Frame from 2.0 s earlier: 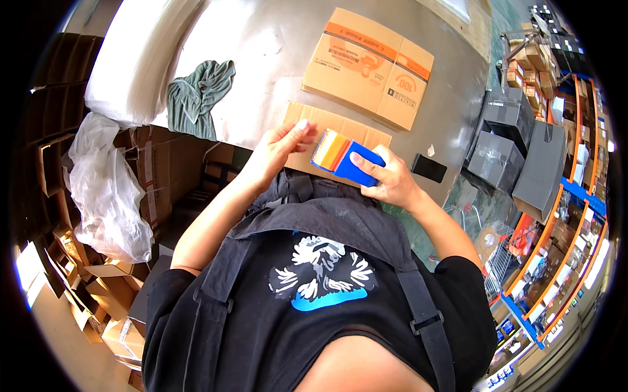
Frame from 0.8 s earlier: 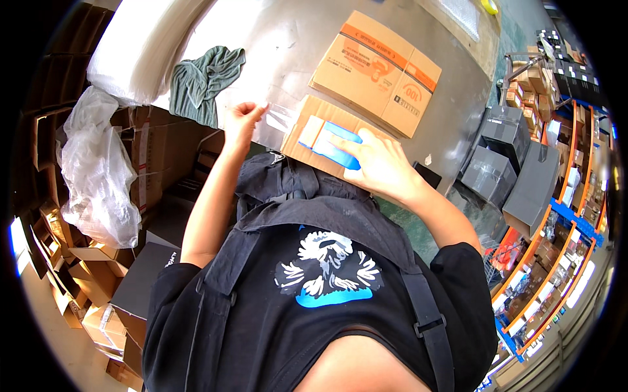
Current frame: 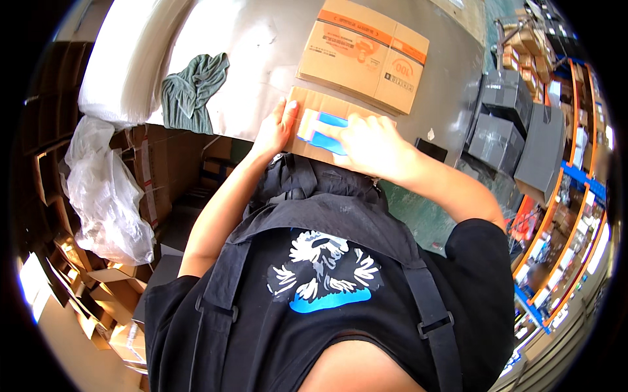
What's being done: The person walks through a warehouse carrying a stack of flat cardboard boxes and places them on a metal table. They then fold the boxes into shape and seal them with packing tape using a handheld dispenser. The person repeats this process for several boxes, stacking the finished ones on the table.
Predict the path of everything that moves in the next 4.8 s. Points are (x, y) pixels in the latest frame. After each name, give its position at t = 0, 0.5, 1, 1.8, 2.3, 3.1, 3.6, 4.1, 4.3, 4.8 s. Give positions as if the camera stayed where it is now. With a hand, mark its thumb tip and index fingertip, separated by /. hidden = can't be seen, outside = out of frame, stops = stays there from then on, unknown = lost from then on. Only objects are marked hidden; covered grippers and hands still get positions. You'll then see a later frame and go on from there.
blue and orange tape dispenser: (324, 131) (384, 148) (402, 126) (423, 63) (379, 80) (423, 85) (431, 153) (377, 172) (383, 157) (391, 155)
brown cardboard box with orange print: (339, 129) (329, 133) (332, 133) (306, 77) outside stops
brown cardboard box with orange print: (365, 54) (365, 54) (365, 54) (365, 54) (365, 54) (368, 47) (357, 98) (357, 116) (354, 110) (344, 109)
left hand: (294, 105)/(284, 102) (284, 105)/(283, 106) (288, 97)/(290, 105) (245, 23)/outside (191, 25)/(186, 20) (290, 46)/(297, 46) (289, 70)/(282, 69) (287, 86)/(279, 80) (285, 84)/(272, 79) (294, 92)/(282, 66)
right hand: (342, 156)/(321, 127) (393, 162)/(392, 153) (412, 128)/(404, 120) (444, 74)/(430, 43) (391, 80)/(376, 77) (426, 89)/(426, 83) (410, 153)/(440, 124) (367, 178)/(395, 157) (377, 179)/(398, 139) (399, 179)/(397, 134)

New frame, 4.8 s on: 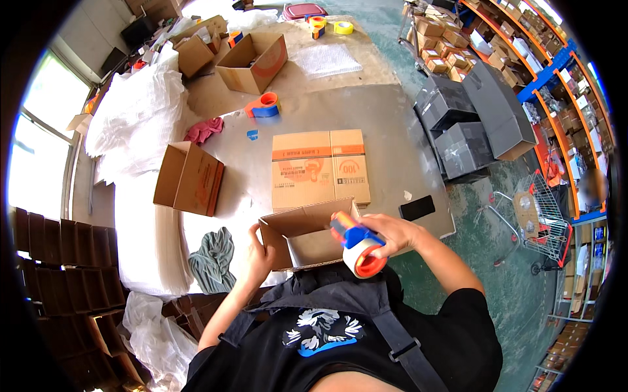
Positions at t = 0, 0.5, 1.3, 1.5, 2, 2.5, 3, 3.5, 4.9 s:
blue and orange tape dispenser: (359, 245) (338, 253) (332, 200) (342, 220) (357, 197) (355, 200) (337, 253) (325, 252) (308, 245)
brown cardboard box with orange print: (309, 236) (317, 251) (323, 250) (325, 248) (326, 246) (325, 245) (323, 242) (320, 239) (330, 241)
left hand: (274, 242)/(258, 227) (312, 258)/(295, 252) (309, 256)/(303, 234) (308, 255)/(305, 230) (315, 262)/(309, 233) (317, 261)/(324, 242) (312, 261)/(314, 238) (298, 241)/(302, 244) (287, 234)/(293, 235)
right hand: (374, 258)/(356, 228) (348, 257)/(335, 257) (341, 197)/(324, 198) (349, 222)/(334, 215) (358, 202)/(350, 196) (353, 208)/(351, 197) (355, 265)/(338, 238) (347, 262)/(322, 245) (324, 256)/(301, 237)

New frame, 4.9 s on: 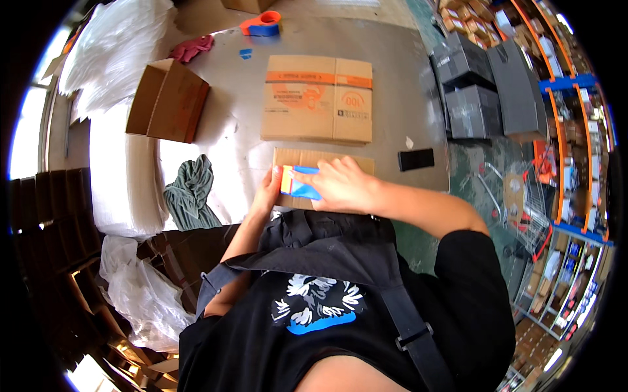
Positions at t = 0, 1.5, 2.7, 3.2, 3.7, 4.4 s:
blue and orange tape dispenser: (302, 182) (386, 162) (333, 88) (380, 107) (357, 95) (398, 148)
brown cardboard box with orange print: (324, 179) (327, 179) (214, 109) (198, 104) stops
brown cardboard box with orange print: (318, 99) (318, 99) (318, 99) (318, 99) (315, 95) (319, 140)
left hand: (276, 166)/(282, 167) (277, 148)/(300, 154) (220, 150)/(202, 150) (233, 115)/(213, 91) (271, 123)/(266, 125) (232, 121)/(249, 113)
right hand: (320, 198)/(295, 172) (390, 158)/(373, 152) (340, 93)/(326, 81) (381, 109)/(382, 107) (358, 96)/(357, 97) (400, 158)/(399, 128)

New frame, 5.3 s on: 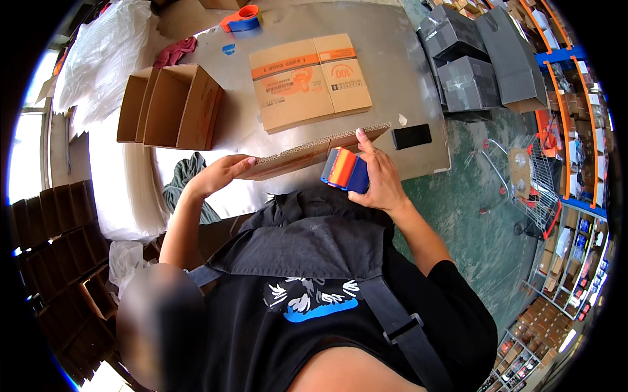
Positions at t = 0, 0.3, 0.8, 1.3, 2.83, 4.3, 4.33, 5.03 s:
blue and orange tape dispenser: (345, 171) (354, 183) (354, 180) (338, 161) (375, 118) (293, 161) stops
brown cardboard box with orange print: (311, 154) (314, 162) (298, 173) (307, 163) (317, 161) (309, 159) stops
left hand: (253, 160)/(255, 162) (255, 163)/(259, 169) (250, 169)/(245, 197) (274, 158)/(266, 184) (295, 180)/(300, 155) (259, 154)/(256, 159) (264, 154)/(262, 158) (290, 185)/(264, 128)
right hand: (351, 188)/(362, 158) (360, 196)/(371, 168) (374, 195)/(357, 161) (350, 166)/(323, 158) (370, 132)/(367, 112) (320, 173)/(290, 152) (320, 172)/(290, 152) (312, 175)/(288, 151)

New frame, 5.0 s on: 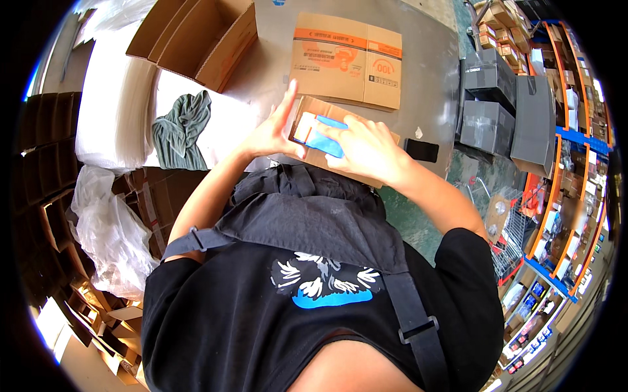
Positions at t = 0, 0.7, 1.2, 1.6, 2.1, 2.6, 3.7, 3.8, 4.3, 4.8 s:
blue and orange tape dispenser: (320, 135) (405, 174) (427, 137) (401, 146) (418, 70) (317, 32) (404, 93) (406, 88) (431, 153) (395, 147)
brown cardboard box with orange print: (341, 141) (346, 143) (342, 142) (341, 143) (311, 85) (234, 56) (240, 40) stops
brown cardboard box with orange print: (346, 61) (346, 61) (346, 61) (346, 61) (346, 61) (346, 61) (368, 66) (368, 59) (364, 101) (359, 113)
left hand: (304, 158)/(295, 90) (309, 157)/(315, 96) (313, 155)/(289, 94) (293, 97)/(311, 112) (239, 58)/(242, 44) (242, 107)/(223, 100) (314, 78)/(312, 79) (322, 75)/(320, 75) (263, 77)/(284, 70) (296, 88)/(297, 84)
right hand: (335, 156)/(318, 124) (417, 193)/(410, 172) (423, 138)/(427, 130) (402, 141)/(384, 129) (436, 80)/(416, 62) (327, 32)/(316, 24) (402, 90)/(401, 90) (410, 90)/(408, 90) (431, 161)/(428, 140) (384, 161)/(428, 133)

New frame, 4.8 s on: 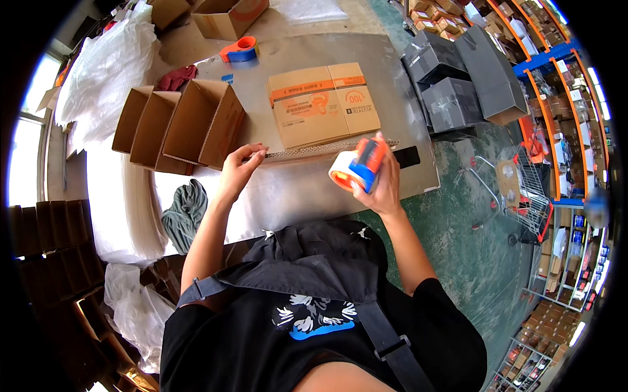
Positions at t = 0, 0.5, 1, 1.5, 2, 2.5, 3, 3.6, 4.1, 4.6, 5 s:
blue and orange tape dispenser: (358, 167) (358, 184) (400, 195) (373, 181) (349, 137) (380, 140) (368, 191) (352, 188) (343, 189) (361, 185) (392, 172)
brown cardboard box with orange print: (319, 152) (327, 150) (351, 190) (354, 186) (353, 193) (349, 188) stops
left hand: (263, 152)/(264, 148) (262, 145)/(249, 158) (326, 199)/(316, 212) (352, 223)/(339, 220) (341, 200)/(338, 178) (339, 196)/(327, 171) (323, 185)/(326, 180) (274, 194)/(274, 200) (291, 198)/(272, 197) (309, 184)/(307, 187) (304, 184)/(308, 192)
right hand: (355, 183)/(381, 141) (363, 199)/(367, 170) (419, 203)/(395, 187) (385, 183)/(365, 191) (361, 132)/(338, 139) (390, 160)/(379, 137) (388, 195)/(378, 170) (374, 195)/(350, 181) (366, 196)/(343, 180) (385, 189)/(365, 175) (408, 177)/(398, 169)

